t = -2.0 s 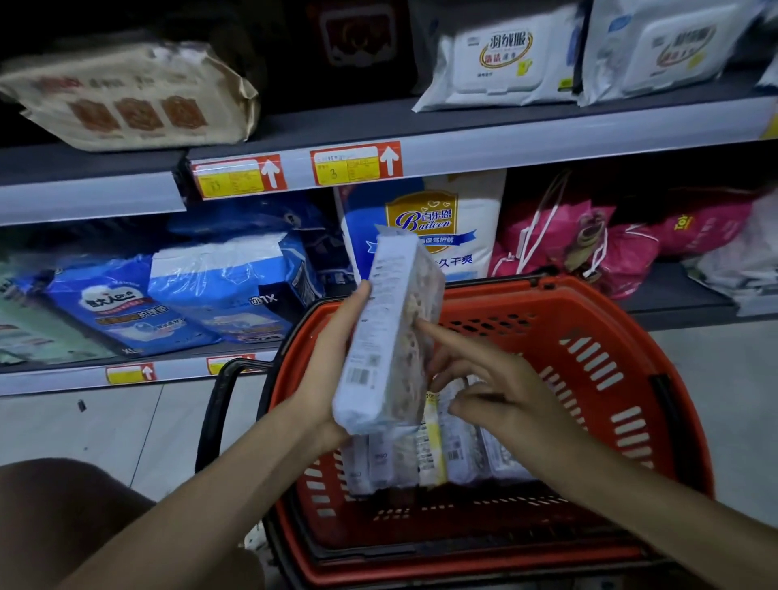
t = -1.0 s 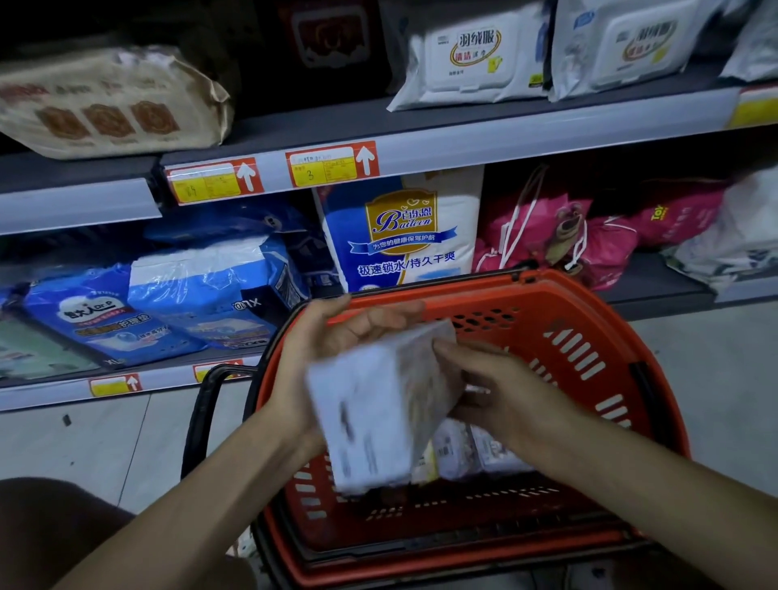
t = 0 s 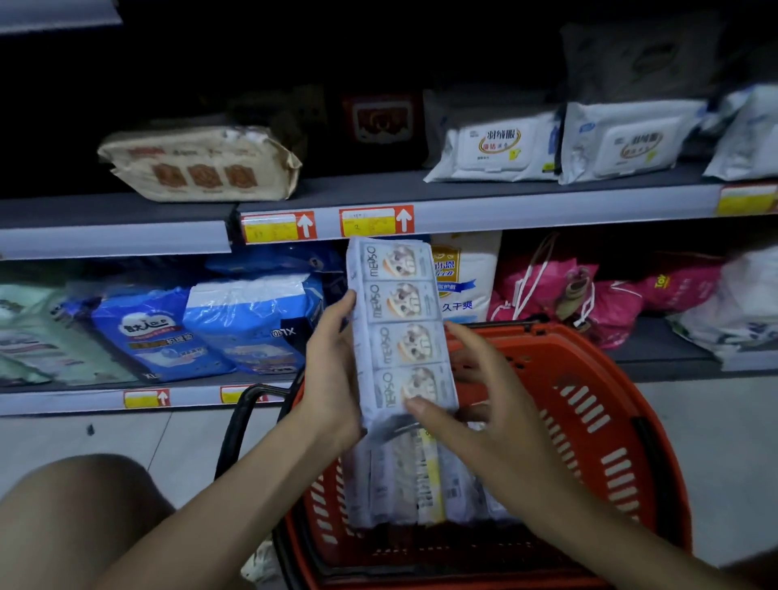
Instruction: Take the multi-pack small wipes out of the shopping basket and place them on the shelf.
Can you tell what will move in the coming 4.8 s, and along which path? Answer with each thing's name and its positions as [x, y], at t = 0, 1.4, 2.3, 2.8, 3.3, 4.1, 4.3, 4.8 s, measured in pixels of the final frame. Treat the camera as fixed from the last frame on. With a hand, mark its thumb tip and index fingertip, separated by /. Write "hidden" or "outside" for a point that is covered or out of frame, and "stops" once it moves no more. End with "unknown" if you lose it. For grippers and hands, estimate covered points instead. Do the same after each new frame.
pale blue mini wipes multi-pack: [401, 335] outside outside stops
pale blue mini wipes multi-pack: [395, 478] [395, 478] [395, 478] [395, 478] [395, 478] [395, 478] [395, 478] [415, 435]
left hand: [359, 295]/[404, 305] outside outside outside [333, 9]/outside [417, 412]/[405, 345] [416, 448]/[400, 390] [403, 469]/[373, 438]
right hand: [411, 405]/[446, 319] outside outside outside [367, 20]/outside [480, 445]/[474, 361] [504, 490]/[484, 422] [517, 521]/[506, 493]

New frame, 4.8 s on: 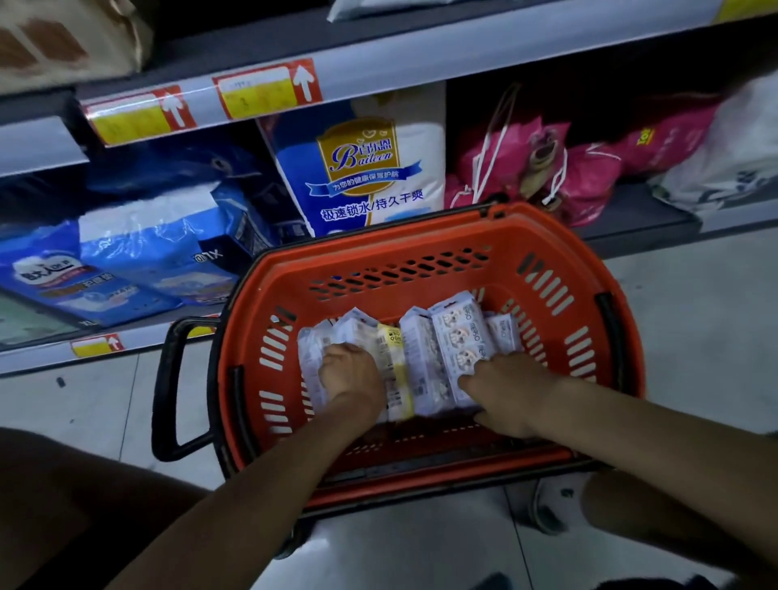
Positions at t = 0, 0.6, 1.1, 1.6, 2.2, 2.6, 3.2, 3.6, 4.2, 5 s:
pale blue mini wipes multi-pack: [362, 347] [362, 357] [355, 302] [314, 260] [316, 272] [342, 260] outside hidden hidden hidden
left hand: [367, 377]/[334, 352] [363, 369]/[329, 335] [306, 316]/[321, 277] [300, 270]/[316, 260] [310, 276]/[325, 247] [272, 242]/[276, 214] [217, 221]/[112, 86] outside unknown
right hand: [476, 412]/[467, 387] [472, 401]/[465, 378] [408, 307]/[397, 278] [387, 288]/[377, 263] [361, 339]/[358, 263] [407, 265]/[394, 262] [135, 190]/[134, 58] outside unknown

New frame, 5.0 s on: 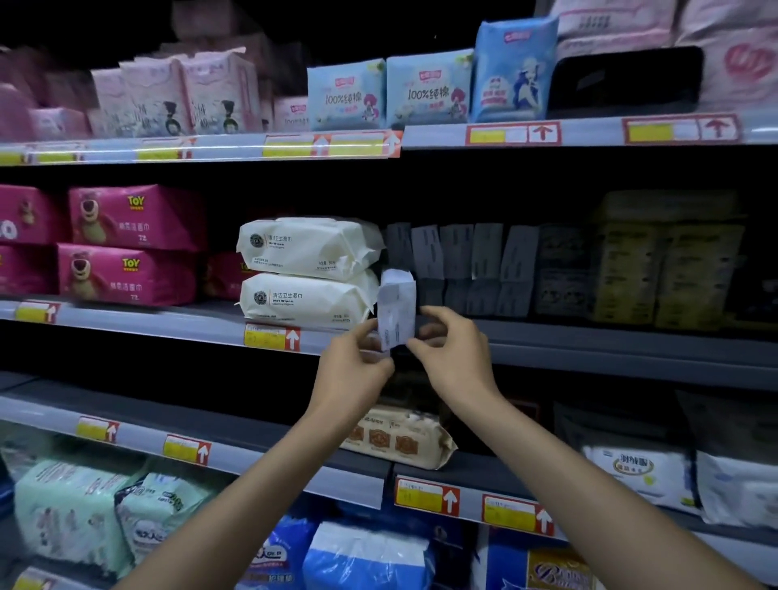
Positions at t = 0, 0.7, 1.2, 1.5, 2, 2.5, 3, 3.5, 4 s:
left hand: [387, 359]/[392, 323] [505, 548]/[472, 457] outside outside outside outside outside outside outside
right hand: [410, 338]/[419, 307] [529, 560]/[544, 456] outside outside outside outside outside outside outside

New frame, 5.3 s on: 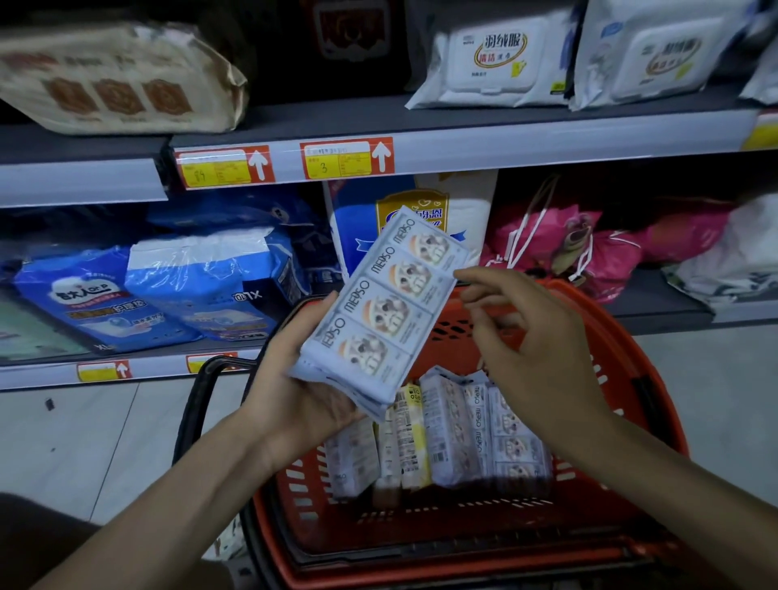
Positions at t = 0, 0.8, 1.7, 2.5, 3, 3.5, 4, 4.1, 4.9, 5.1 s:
pale blue mini wipes multi-pack: [383, 304] [322, 112] hidden outside stops
left hand: [334, 308]/[384, 315] [308, 201]/[347, 176] outside outside [291, 156]/outside [436, 375]/[420, 298] [469, 427]/[435, 400] [470, 425]/[431, 395] [468, 403]/[435, 393] [463, 412]/[427, 405]
right hand: [474, 312]/[457, 277] [340, 340]/[371, 150] unknown

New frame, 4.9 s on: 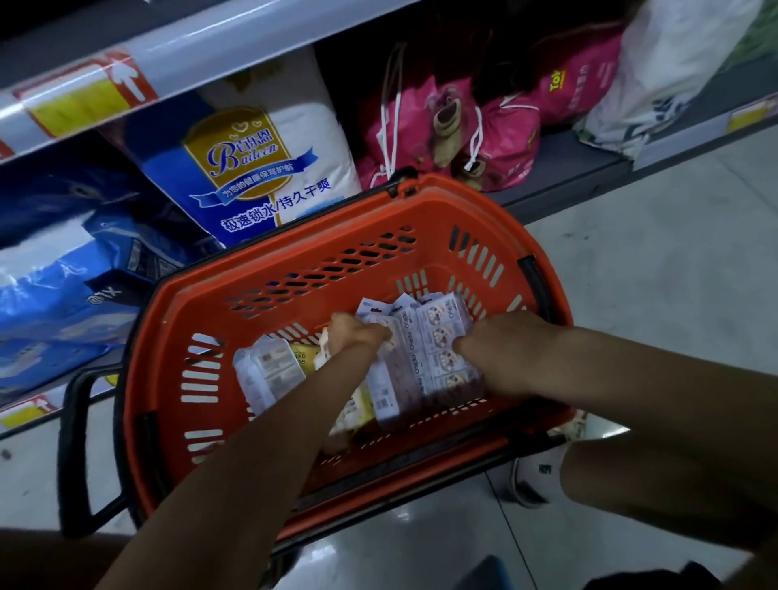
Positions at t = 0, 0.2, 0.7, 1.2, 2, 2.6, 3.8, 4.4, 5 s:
pale blue mini wipes multi-pack: [389, 369] [384, 369] [251, 329] [229, 288] [210, 276] [94, 240] hidden hidden hidden
left hand: [393, 331]/[361, 331] [384, 342]/[354, 345] [233, 323]/[208, 311] [230, 327]/[191, 259] [239, 305]/[242, 260] [84, 257]/[142, 231] unknown
right hand: [483, 362]/[469, 354] [478, 370]/[466, 358] [299, 311]/[373, 362] [271, 233]/[264, 305] [217, 234]/[226, 199] [164, 331]/[111, 233] unknown

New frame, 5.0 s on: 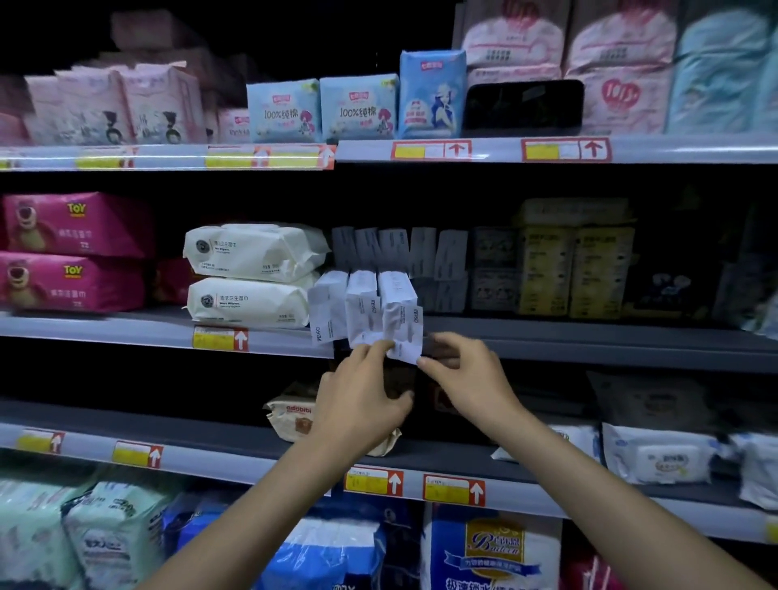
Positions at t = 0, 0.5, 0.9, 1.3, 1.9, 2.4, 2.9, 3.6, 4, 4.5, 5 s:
left hand: [412, 387]/[391, 336] [484, 513]/[459, 429] outside outside outside outside outside outside outside outside outside
right hand: [419, 360]/[420, 337] [511, 528]/[529, 432] outside outside outside outside outside outside outside outside outside

